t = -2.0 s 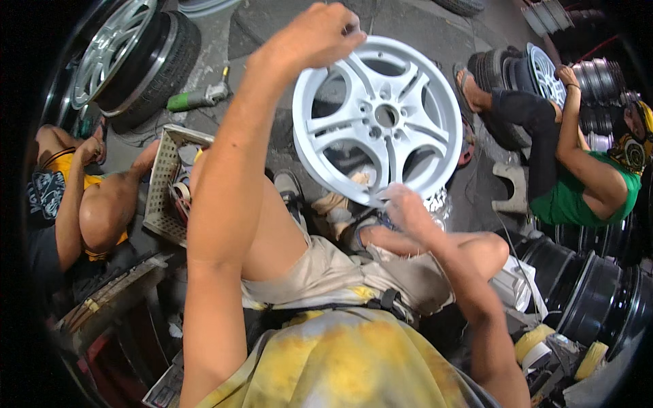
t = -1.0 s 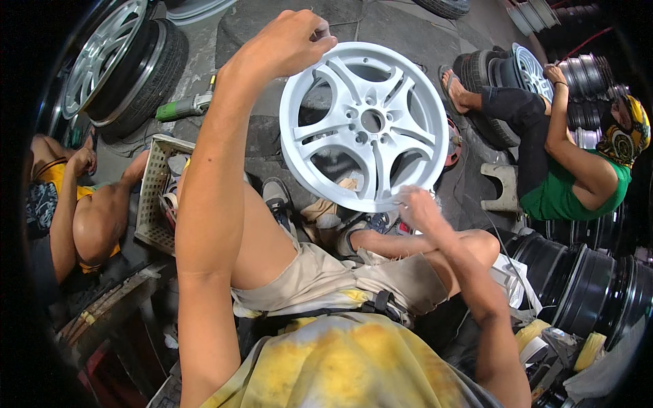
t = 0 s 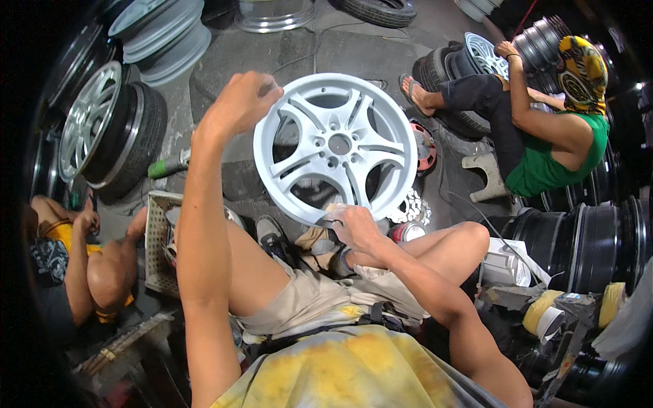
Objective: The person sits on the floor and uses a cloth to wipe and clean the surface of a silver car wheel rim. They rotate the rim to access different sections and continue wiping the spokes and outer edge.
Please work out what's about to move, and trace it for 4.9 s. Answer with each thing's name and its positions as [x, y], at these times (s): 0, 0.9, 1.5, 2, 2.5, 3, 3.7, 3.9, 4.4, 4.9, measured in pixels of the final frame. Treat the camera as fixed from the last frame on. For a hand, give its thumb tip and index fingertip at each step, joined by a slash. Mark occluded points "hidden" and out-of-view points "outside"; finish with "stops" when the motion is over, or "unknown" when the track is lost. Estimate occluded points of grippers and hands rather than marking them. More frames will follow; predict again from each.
small grey-white wiping cloth: [331, 217] [489, 155] [471, 150] [471, 143] [358, 206] [357, 195] [345, 191] [339, 187] [337, 181] [367, 171]
left hand: [279, 89]/[271, 90] [449, 232]/[443, 231] [445, 227]/[443, 228] [415, 179]/[398, 177] [296, 308]/[293, 311] [365, 305]/[360, 286] [442, 375]/[427, 346] [428, 349]/[436, 325] [353, 254]/[352, 248] [347, 259]/[345, 250]
right hand: [341, 223]/[336, 218] [489, 159]/[486, 146] [473, 153]/[467, 142] [469, 150]/[462, 137] [353, 203]/[350, 191] [357, 194]/[356, 193] [344, 198]/[339, 183] [337, 191]/[333, 177] [342, 192]/[333, 180] [379, 164]/[372, 158]

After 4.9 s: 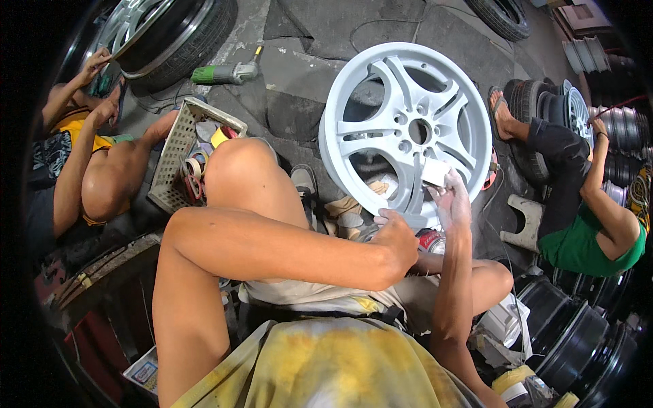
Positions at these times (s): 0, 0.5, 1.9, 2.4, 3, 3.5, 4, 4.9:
small grey-white wiping cloth: [436, 172] [409, 188] [443, 198] [453, 193] [361, 172] [364, 185] [378, 200] [376, 198]
left hand: [383, 259]/[384, 248] [387, 260]/[385, 250] [358, 202]/[363, 182] [357, 207]/[359, 196] [393, 121]/[379, 102] [340, 67]/[330, 54] [341, 60]/[330, 51] [338, 62]/[321, 53]
right hand: [451, 173]/[446, 162] [401, 186]/[415, 176] [447, 196]/[445, 187] [451, 195]/[454, 187] [363, 183]/[360, 176] [369, 191]/[361, 177] [383, 205]/[378, 197] [377, 200]/[372, 196]

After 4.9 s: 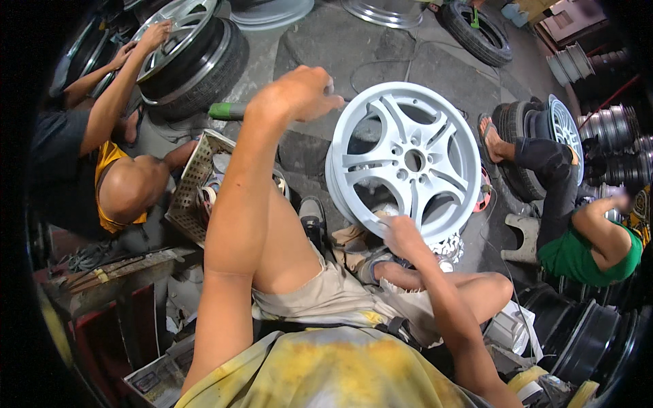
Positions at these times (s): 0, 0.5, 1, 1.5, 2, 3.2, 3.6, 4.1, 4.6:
small grey-white wiping cloth: [380, 223] [360, 193] [355, 179] [346, 186] [341, 191] [372, 233] [359, 219] [408, 240] [371, 206]
left hand: [343, 103]/[329, 95] [324, 105]/[315, 98] [331, 102]/[319, 96] [317, 106]/[304, 100] [311, 107]/[299, 100] [350, 18]/outside outside/[542, 374] [481, 150]/[494, 128] [307, 91]/[306, 85]
right hand: [380, 225]/[376, 222] [361, 199]/[359, 197] [357, 182]/[361, 184] [349, 205]/[341, 184] [344, 209]/[339, 185] [365, 252]/[364, 232] [357, 220]/[358, 207] [399, 247]/[400, 243] [370, 215]/[373, 216]

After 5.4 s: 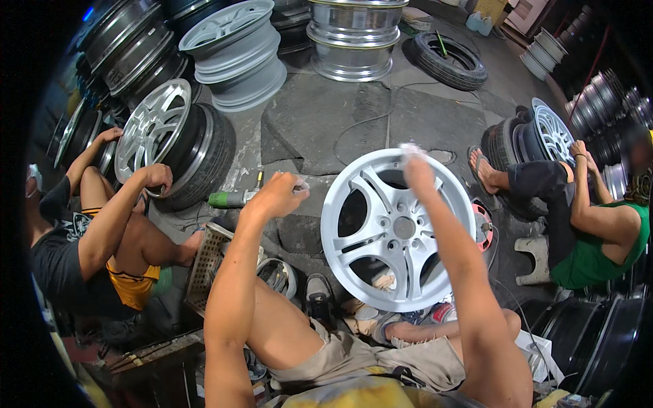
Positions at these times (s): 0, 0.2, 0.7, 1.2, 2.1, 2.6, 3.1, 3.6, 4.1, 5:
silver-white five-spoke wheel rim: [400, 228] [400, 228] [409, 228] [400, 215] [417, 227] stops
small grey-white wiping cloth: [410, 152] [476, 204] [451, 227] [443, 230] [503, 249] [505, 251] [513, 265] [511, 261] [508, 260] [505, 262]
left hand: [305, 193]/[304, 189] [311, 201]/[307, 199] [336, 242]/[330, 248] [319, 172]/[312, 172] [265, 318]/[276, 347] [176, 393]/[255, 386] unknown
right hand: [407, 164]/[408, 156] [475, 200]/[475, 204] [451, 226]/[451, 225] [449, 224]/[446, 227] [509, 243]/[506, 244] [510, 246]/[509, 248] [518, 257]/[516, 263] [514, 253]/[514, 261] [511, 252]/[512, 259] [508, 251]/[505, 261]

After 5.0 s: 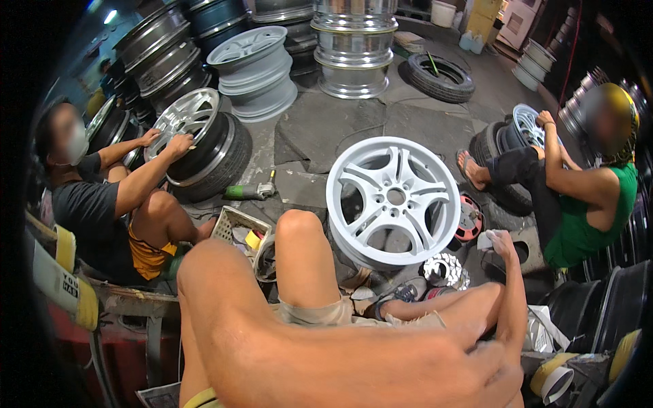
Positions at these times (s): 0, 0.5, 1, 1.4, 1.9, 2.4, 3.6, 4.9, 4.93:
small grey-white wiping cloth: [487, 241] [485, 243] [476, 225] [477, 234] [478, 234] [481, 228] [375, 253] [358, 239] [352, 234]
left hand: outside/[470, 391] [456, 349]/[460, 324] [418, 359]/[413, 342] [292, 317]/[277, 306] [292, 281]/[283, 280] [368, 266]/[352, 253] [359, 177]/[350, 174] [344, 184]/[334, 182] [345, 183]/[335, 182]
right hand: [488, 230]/[487, 240] [487, 236]/[485, 242] [477, 220]/[479, 223] [477, 228]/[475, 232] [478, 225]/[479, 233] [482, 221]/[479, 225] [376, 255]/[374, 253] [361, 246]/[360, 245] [359, 242]/[357, 241]

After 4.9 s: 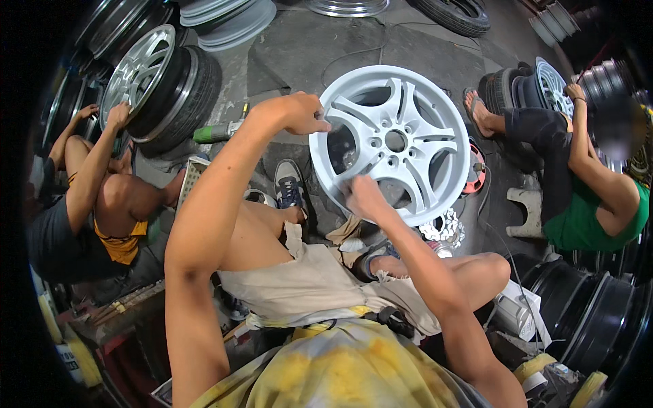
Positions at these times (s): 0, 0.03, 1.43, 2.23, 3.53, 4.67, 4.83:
small grey-white wiping cloth: [347, 188] [340, 181] [438, 190] [445, 160] [449, 141] [395, 176] [396, 190]
left hand: [334, 131]/[320, 126] [335, 130]/[321, 125] [305, 132]/[292, 131] [360, 195]/[367, 151] [319, 161]/[302, 162] [385, 67]/[381, 68] [358, 63]/[352, 66]
right hand: [351, 197]/[349, 194] [348, 192]/[347, 189] [437, 189]/[433, 183] [450, 151]/[444, 153] [444, 144]/[443, 139] [402, 182]/[402, 185] [403, 188]/[404, 190]

